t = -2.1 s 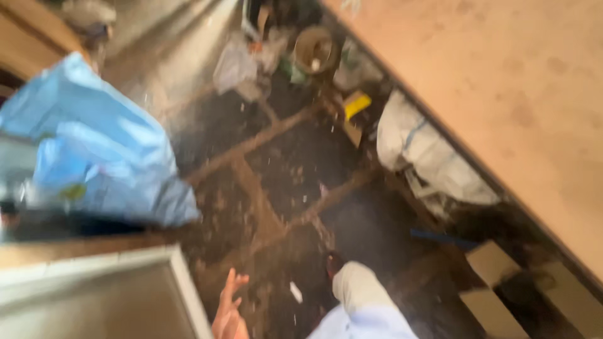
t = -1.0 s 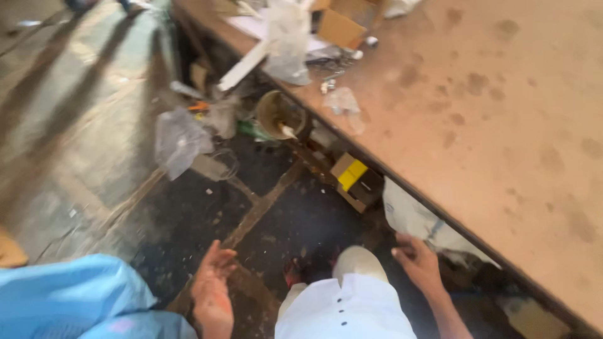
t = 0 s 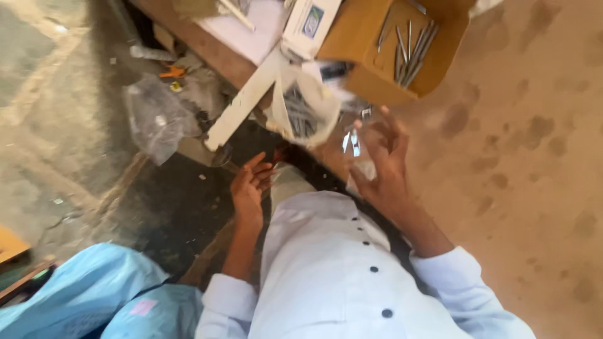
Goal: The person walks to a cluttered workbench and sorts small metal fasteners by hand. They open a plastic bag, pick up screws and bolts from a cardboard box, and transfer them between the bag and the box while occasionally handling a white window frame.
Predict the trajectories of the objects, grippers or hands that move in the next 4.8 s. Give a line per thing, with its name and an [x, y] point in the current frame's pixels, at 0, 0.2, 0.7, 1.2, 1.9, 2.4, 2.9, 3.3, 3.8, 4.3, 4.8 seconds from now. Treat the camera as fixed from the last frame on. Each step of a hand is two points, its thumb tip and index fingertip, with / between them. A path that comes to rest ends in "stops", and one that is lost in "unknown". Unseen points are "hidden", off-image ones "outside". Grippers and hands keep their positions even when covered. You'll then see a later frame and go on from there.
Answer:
translucent plastic bag of fasteners: [303, 105] [303, 105] [299, 115] [284, 129] [276, 204] [271, 204] [243, 184] [259, 191] [311, 226] [286, 204] [238, 125]
left hand: [246, 166]/[261, 157] [234, 149]/[252, 144] [260, 143]/[280, 146] [258, 139]/[281, 134] [249, 162]/[282, 159] [273, 147]/[303, 150] [241, 155]/[268, 154] [237, 159]/[262, 155] [257, 174]/[277, 161] [251, 149]/[275, 135] [232, 94]/[260, 85]
right hand: [351, 166]/[356, 129] [346, 151]/[340, 113] [335, 158]/[322, 139] [315, 177]/[307, 168] [287, 267]/[277, 267] [301, 258]/[278, 252] [269, 246]/[268, 241] [275, 253]/[275, 248] [330, 283]/[327, 276] [323, 250]/[325, 244] [287, 159]/[324, 92]

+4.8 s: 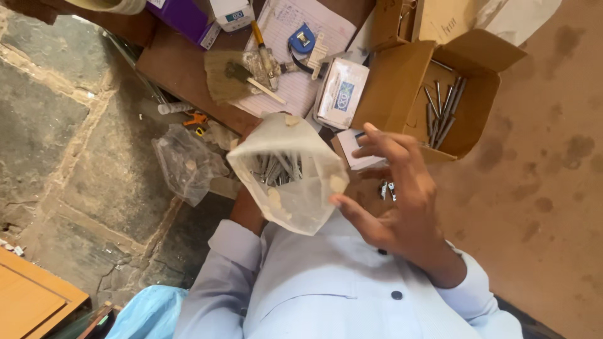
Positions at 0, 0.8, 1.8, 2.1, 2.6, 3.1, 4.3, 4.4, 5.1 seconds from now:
translucent plastic bag of fasteners: [287, 173] [320, 175] [349, 182] [351, 183] [348, 147] [411, 141] [455, 174] [475, 181] [585, 105]
left hand: [259, 125]/[283, 111] [264, 112]/[289, 97] [278, 105]/[304, 91] [277, 107]/[305, 95] [321, 116]/[355, 116] [347, 106]/[381, 112] [436, 185]/[435, 146] [428, 192]/[431, 159] [372, 159]/[369, 132]
right hand: [336, 198]/[365, 132] [397, 186]/[421, 168] [435, 198]/[469, 188] [431, 196]/[452, 183] [422, 175]/[426, 159] [426, 210]/[438, 134] [492, 175]/[484, 152] [516, 186]/[516, 165] [602, 96]/outside

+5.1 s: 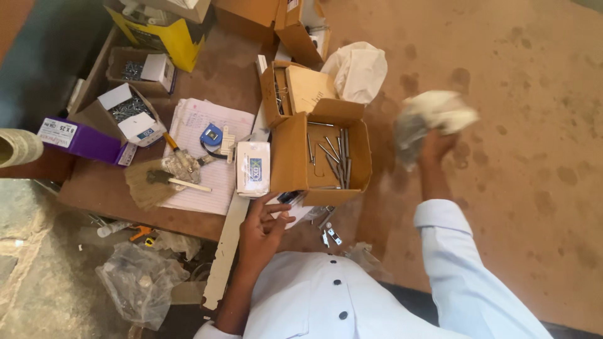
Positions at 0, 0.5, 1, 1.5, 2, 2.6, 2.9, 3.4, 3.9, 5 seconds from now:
translucent plastic bag of fasteners: [432, 124] [380, 139] [380, 145] [371, 148] stops
open brown cardboard box of screws: [322, 153] [341, 152] [333, 157] [268, 123] [205, 103] [267, 144] [276, 166] [280, 172] [273, 173] [284, 234]
left hand: [287, 216]/[279, 193] [319, 185]/[296, 157] [298, 175]/[285, 164] [228, 167]/[230, 161] [175, 134]/[169, 134] [235, 183]/[218, 162] [252, 207]/[233, 185] [261, 212]/[247, 194] [261, 208]/[251, 194] [257, 273]/[255, 264]
right hand: [435, 116]/[445, 102] [374, 147]/[381, 120] [356, 155]/[368, 133] [345, 173]/[358, 146] [380, 198]/[396, 177] [349, 193]/[348, 184] [290, 187]/[302, 150] [281, 183]/[281, 160] [297, 186]/[289, 184] [283, 259]/[275, 247]

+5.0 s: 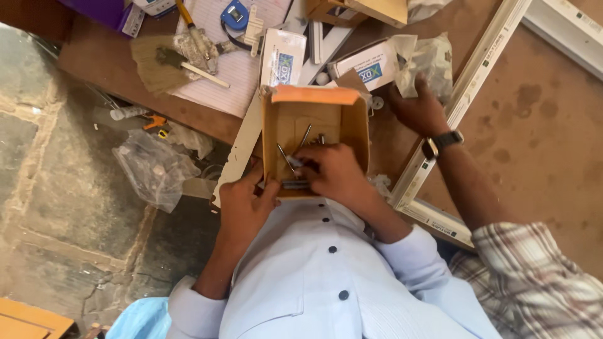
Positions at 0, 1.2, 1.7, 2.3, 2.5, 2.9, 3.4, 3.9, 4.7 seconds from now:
open brown cardboard box of screws: [314, 141] [191, 85] [193, 81] [181, 80] stops
grey plastic wall plug: hidden [374, 150] [399, 153] [408, 176] [421, 171] [435, 147] [430, 159] [405, 155] [409, 140]
long silver screw: hidden hidden hidden hidden [181, 76] [255, 95] [404, 134] [402, 141] [394, 120]
left hand: [273, 179]/[272, 169] [193, 129]/[190, 131] [181, 104]/[177, 100] [203, 104]/[175, 73] [191, 88]/[176, 75] [261, 94]/[267, 87] [369, 124]/[403, 120] [389, 139]/[414, 129] [375, 118]/[374, 109]
right hand: [302, 170]/[295, 156] [372, 149]/[388, 129] [410, 152]/[412, 141] [422, 177]/[422, 169] [433, 174]/[432, 166] [446, 158]/[444, 151] [440, 167]/[441, 161] [416, 163]/[416, 156] [416, 154]/[418, 145]

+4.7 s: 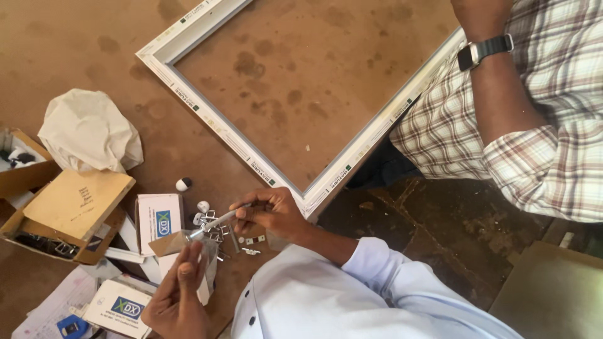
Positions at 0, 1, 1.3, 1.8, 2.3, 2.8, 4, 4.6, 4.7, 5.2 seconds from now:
grey plastic wall plug: [222, 219] [217, 253] [226, 264] [228, 268] [248, 229] [236, 222] [241, 208] [228, 255] [229, 263] [230, 249]
long silver screw: [196, 234] [196, 262] [205, 266] [223, 275] [241, 220] [228, 216] [232, 200] [214, 255] [215, 264] [220, 248]
screw with grey wall plug: hidden hidden hidden hidden hidden hidden outside [191, 298] [204, 281] [228, 238]
left hand: [181, 261]/[181, 248] [184, 258]/[187, 253] [193, 266]/[194, 263] [213, 279]/[209, 266] outside [156, 337]/outside outside [209, 297]/[199, 287] [214, 296]/[204, 288] [165, 332]/[156, 325]
right hand: [239, 215]/[232, 210] [235, 245]/[238, 254] [240, 259]/[253, 266] [230, 288]/[214, 275] [248, 237]/[239, 238] [232, 233]/[228, 232] [236, 219]/[232, 218] [232, 273]/[223, 264] [241, 280]/[221, 269] [243, 258]/[233, 258]

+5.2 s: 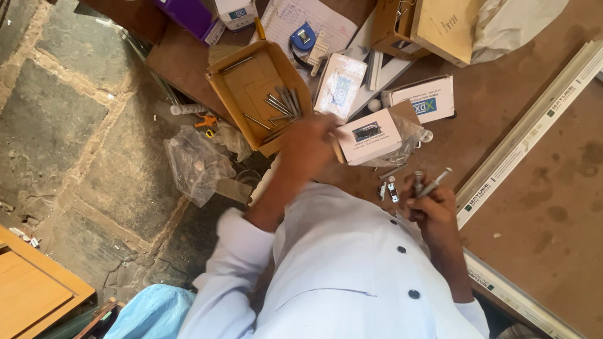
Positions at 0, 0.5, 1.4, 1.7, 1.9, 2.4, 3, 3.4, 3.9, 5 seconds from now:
grey plastic wall plug: [418, 186] [456, 194] [460, 193] [461, 194] [459, 193] [462, 195] [462, 195] [456, 191] [398, 175] [433, 185]
long silver screw: [418, 175] [466, 185] [467, 182] [469, 184] [467, 182] [470, 185] [470, 184] [465, 179] [398, 163] [438, 175]
screw with grey wall plug: [433, 184] [466, 190] [468, 187] [469, 188] [469, 188] [471, 191] [471, 190] [466, 185] [406, 172] [444, 181]
screw with grey wall plug: hidden hidden hidden hidden hidden hidden [285, 99] [300, 119] [361, 162] [381, 163]
left hand: [335, 137]/[341, 127] [263, 122]/[265, 99] [266, 117]/[266, 112] [262, 119]/[262, 114] [262, 117]/[259, 113] [286, 118]/[285, 102] [291, 100]/[287, 106] [302, 116]/[306, 123] [361, 160]/[364, 160] [350, 156]/[365, 152]
right hand: [411, 201]/[406, 189] [437, 186]/[428, 186] [437, 183]/[427, 183] [438, 184]/[429, 184] [437, 184]/[428, 184] [440, 186]/[431, 185] [439, 185]/[430, 183] [427, 180]/[424, 175] [365, 179]/[367, 164] [406, 174]/[406, 163]

